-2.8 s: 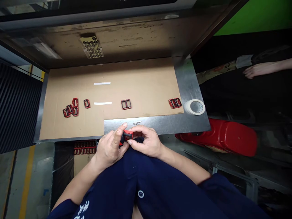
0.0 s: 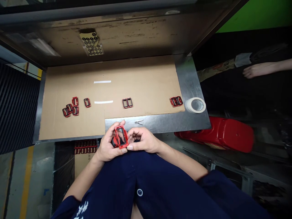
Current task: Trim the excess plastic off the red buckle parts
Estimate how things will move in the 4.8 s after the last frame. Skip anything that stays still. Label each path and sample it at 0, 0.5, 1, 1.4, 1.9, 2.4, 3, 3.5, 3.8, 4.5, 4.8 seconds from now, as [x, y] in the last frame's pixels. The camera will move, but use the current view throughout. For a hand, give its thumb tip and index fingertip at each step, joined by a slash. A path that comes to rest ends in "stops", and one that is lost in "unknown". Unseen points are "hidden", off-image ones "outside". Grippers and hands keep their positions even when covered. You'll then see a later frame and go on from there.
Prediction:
red and black plastic buckle: [121, 137] [121, 137] [120, 137] [119, 137] [96, 123] [100, 123] stops
red and black plastic buckle: [115, 142] [114, 142] [113, 143] [113, 143] [101, 134] [93, 128] [130, 136] [131, 139] stops
left hand: [126, 150]/[118, 123] [125, 150]/[117, 123] [125, 148]/[115, 124] [124, 145]/[115, 124] [97, 127]/[94, 116] [101, 121]/[97, 119] [126, 122]/[130, 126] [129, 148]/[134, 128] [132, 148]/[133, 127] [130, 146]/[129, 124] [128, 144]/[128, 127]
right hand: [127, 149]/[125, 141] [125, 148]/[125, 141] [126, 149]/[125, 141] [125, 148]/[125, 140] [129, 138]/[129, 135] [131, 137]/[131, 134] [129, 147]/[134, 141] [131, 147]/[136, 144] [132, 149]/[135, 144] [133, 146]/[134, 143] [132, 143]/[135, 142]

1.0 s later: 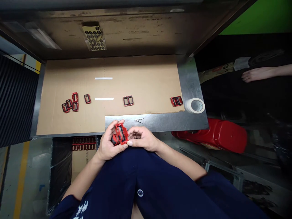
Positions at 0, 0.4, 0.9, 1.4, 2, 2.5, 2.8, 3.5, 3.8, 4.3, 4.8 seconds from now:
red and black plastic buckle: [122, 133] [121, 133] [96, 119] [101, 119] [104, 120] stops
red and black plastic buckle: [115, 139] [114, 140] [102, 130] [93, 124] [132, 132] [132, 136] [133, 134] [133, 136] [133, 137] [136, 136] [132, 134]
left hand: [126, 145]/[117, 121] [126, 142]/[117, 120] [97, 124]/[94, 113] [101, 118]/[98, 115] [128, 119]/[133, 123] [131, 145]/[136, 125] [133, 145]/[135, 124] [131, 143]/[131, 121] [129, 141]/[130, 123] [134, 144]/[136, 129] [133, 142]/[130, 123]
right hand: [127, 146]/[127, 138] [127, 144]/[126, 137] [130, 135]/[130, 132] [132, 134]/[132, 132] [130, 144]/[135, 138] [132, 144]/[137, 141] [133, 146]/[137, 141] [135, 142]/[135, 140] [134, 140]/[136, 139] [133, 136]/[138, 141] [134, 139]/[133, 140]

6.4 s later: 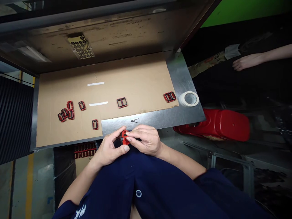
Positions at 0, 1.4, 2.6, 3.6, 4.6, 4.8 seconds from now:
left hand: [127, 146]/[125, 127] [126, 142]/[133, 144] [128, 144]/[120, 123] [124, 140]/[114, 130] [127, 143]/[115, 120] [126, 142]/[113, 119]
right hand: [127, 137]/[125, 136] [127, 135]/[125, 136] [131, 135]/[125, 130] [123, 144]/[125, 133] [130, 132]/[122, 129] [131, 132]/[121, 128]

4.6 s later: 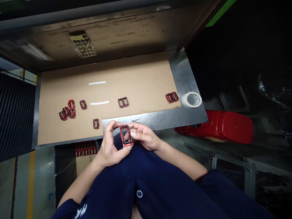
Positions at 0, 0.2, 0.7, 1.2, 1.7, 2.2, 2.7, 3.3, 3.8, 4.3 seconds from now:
small metal snips: [136, 121] [136, 121] [136, 121] [136, 121] [136, 120] [138, 124] [139, 124] [140, 139] [138, 141] [138, 141]
left hand: [128, 143]/[116, 121] [127, 143]/[114, 120] [128, 146]/[123, 123] [122, 142]/[125, 128] [127, 146]/[120, 125] [126, 147]/[120, 123] [126, 148]/[122, 124] [128, 146]/[125, 124] [128, 147]/[125, 125] [129, 150]/[123, 125]
right hand: [131, 133]/[123, 129] [132, 133]/[122, 129] [130, 138]/[127, 132] [128, 139]/[121, 137] [135, 126]/[135, 117] [139, 124]/[138, 122] [142, 126]/[140, 120] [138, 146]/[138, 145] [134, 148]/[134, 147] [133, 148]/[133, 147]

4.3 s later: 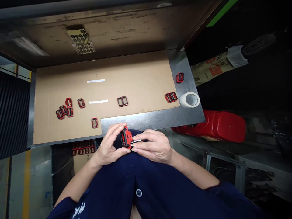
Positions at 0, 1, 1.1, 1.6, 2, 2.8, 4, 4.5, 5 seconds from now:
red and black plastic buckle: [127, 138] [118, 135] [116, 134] [119, 136] [125, 143] stops
small metal snips: [138, 142] [135, 122] [136, 119] [135, 121] stops
left hand: [129, 150]/[124, 125] [123, 148]/[113, 123] [121, 148]/[111, 123] [125, 149]/[112, 124] [128, 147]/[119, 138] [127, 147]/[121, 142] [128, 150]/[121, 141] [127, 154]/[116, 137] [129, 153]/[119, 135]
right hand: [134, 148]/[133, 148] [136, 125]/[137, 124] [135, 123]/[137, 122] [134, 125]/[134, 123] [126, 138]/[126, 143] [128, 142]/[127, 147] [133, 142]/[125, 147] [132, 140]/[121, 140] unknown

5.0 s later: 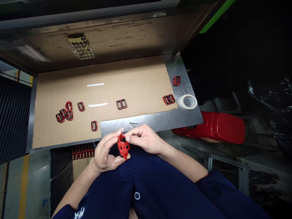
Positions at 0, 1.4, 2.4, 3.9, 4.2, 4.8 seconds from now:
red and black plastic buckle: [94, 126] [94, 126] [94, 126] [85, 137] [81, 169] [95, 160]
red and black plastic buckle: [123, 147] [125, 146] [124, 149] [82, 136] [80, 170] [94, 162]
left hand: [128, 155]/[118, 137] [128, 153]/[120, 137] [127, 154]/[118, 138] [82, 137]/[82, 137] [82, 168]/[80, 169] [99, 160]/[97, 161]

